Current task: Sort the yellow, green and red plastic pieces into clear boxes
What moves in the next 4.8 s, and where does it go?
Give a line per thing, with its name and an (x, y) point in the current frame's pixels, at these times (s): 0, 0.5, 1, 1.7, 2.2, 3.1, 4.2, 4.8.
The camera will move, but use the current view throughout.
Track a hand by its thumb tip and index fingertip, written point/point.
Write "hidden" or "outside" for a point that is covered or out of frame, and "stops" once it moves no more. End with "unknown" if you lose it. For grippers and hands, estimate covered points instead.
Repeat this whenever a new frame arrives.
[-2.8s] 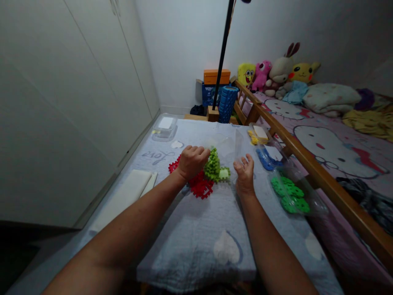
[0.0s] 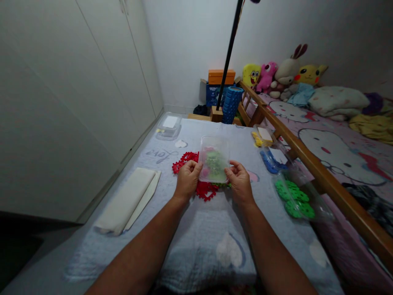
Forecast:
frosted clear plastic box: (214, 159) (211, 157) (216, 152) (172, 116) (167, 117) stops
clear clamshell box: (301, 199) (301, 199) (301, 199) (301, 199) (301, 199) (301, 199) (308, 200) (258, 187)
green plastic pieces: (294, 199) (294, 199) (294, 199) (294, 199) (294, 199) (294, 199) (311, 212) (250, 191)
pile of red plastic pieces: (196, 175) (196, 175) (196, 175) (196, 175) (196, 175) (196, 175) (199, 165) (197, 165)
pile of yellow-green plastic pieces: (216, 166) (216, 166) (216, 166) (216, 166) (216, 166) (216, 166) (216, 166) (227, 170)
left hand: (203, 163)/(198, 171) (200, 160)/(197, 170) (208, 168)/(199, 168) (159, 125)/(156, 127) (153, 117)/(152, 118) (158, 122)/(159, 124) (213, 192)/(208, 169) (224, 185)/(221, 175)
right hand: (225, 168)/(228, 163) (222, 172)/(226, 163) (226, 169)/(230, 162) (230, 168)/(233, 163) (231, 167)/(232, 165) (233, 167)/(233, 164) (282, 184)/(278, 173) (244, 171)/(241, 162)

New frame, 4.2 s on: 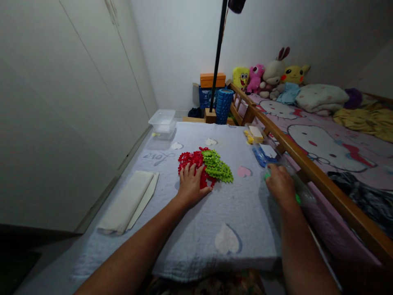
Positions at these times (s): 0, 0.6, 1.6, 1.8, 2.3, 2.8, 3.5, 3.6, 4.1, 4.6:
clear clamshell box: (294, 187) (249, 179) (243, 180) (243, 181) (243, 178) (242, 177) (243, 175) stops
green plastic pieces: (296, 197) (242, 183) (240, 183) (240, 183) stops
left hand: (210, 188)/(204, 167) (219, 180)/(217, 172) (240, 207)/(230, 176) (234, 199)/(228, 176) (234, 199)/(227, 173) (232, 198)/(226, 172) (234, 196)/(227, 172) (234, 195)/(227, 172) (229, 197)/(226, 172) (235, 188)/(230, 190)
right hand: (272, 175)/(269, 166) (237, 166)/(233, 158) (248, 164)/(248, 163) (248, 162)/(248, 161) (253, 158)/(250, 157) (253, 155)/(253, 153) (252, 169)/(252, 161) (254, 168)/(254, 158) (262, 159)/(264, 153) (257, 162)/(258, 162)

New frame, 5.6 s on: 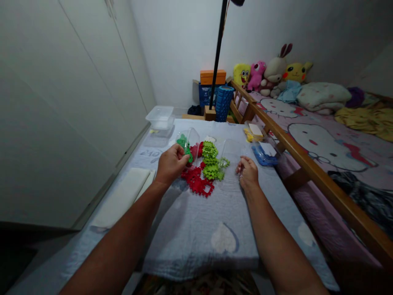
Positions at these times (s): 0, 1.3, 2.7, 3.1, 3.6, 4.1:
clear clamshell box: (212, 157) (220, 157) (219, 169) (215, 165) (208, 161) (208, 160)
green plastic pieces: (185, 148) (206, 155) (202, 157) stops
left hand: (187, 157)/(183, 157) (209, 167)/(200, 169) (213, 175)/(204, 171) (205, 174)/(199, 164) (194, 165)/(190, 159) (196, 164)/(195, 164)
right hand: (240, 158)/(242, 158) (238, 156)/(239, 155) (228, 163)/(228, 156) (226, 165)/(227, 155) (215, 176)/(220, 156) (216, 171)/(223, 155)

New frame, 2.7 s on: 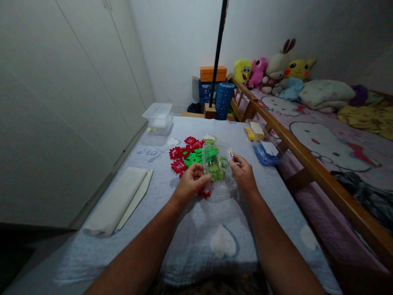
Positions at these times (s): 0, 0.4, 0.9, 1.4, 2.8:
clear clamshell box: (219, 169) (215, 166) (208, 161) (208, 160) (204, 157)
left hand: (213, 176)/(203, 171) (204, 175)/(198, 164) (193, 165)/(188, 159) (195, 164)/(194, 163) (191, 165)/(190, 162)
right hand: (229, 163)/(229, 155) (226, 165)/(228, 155) (214, 177)/(220, 155) (216, 172)/(223, 154) (212, 170)/(220, 155)

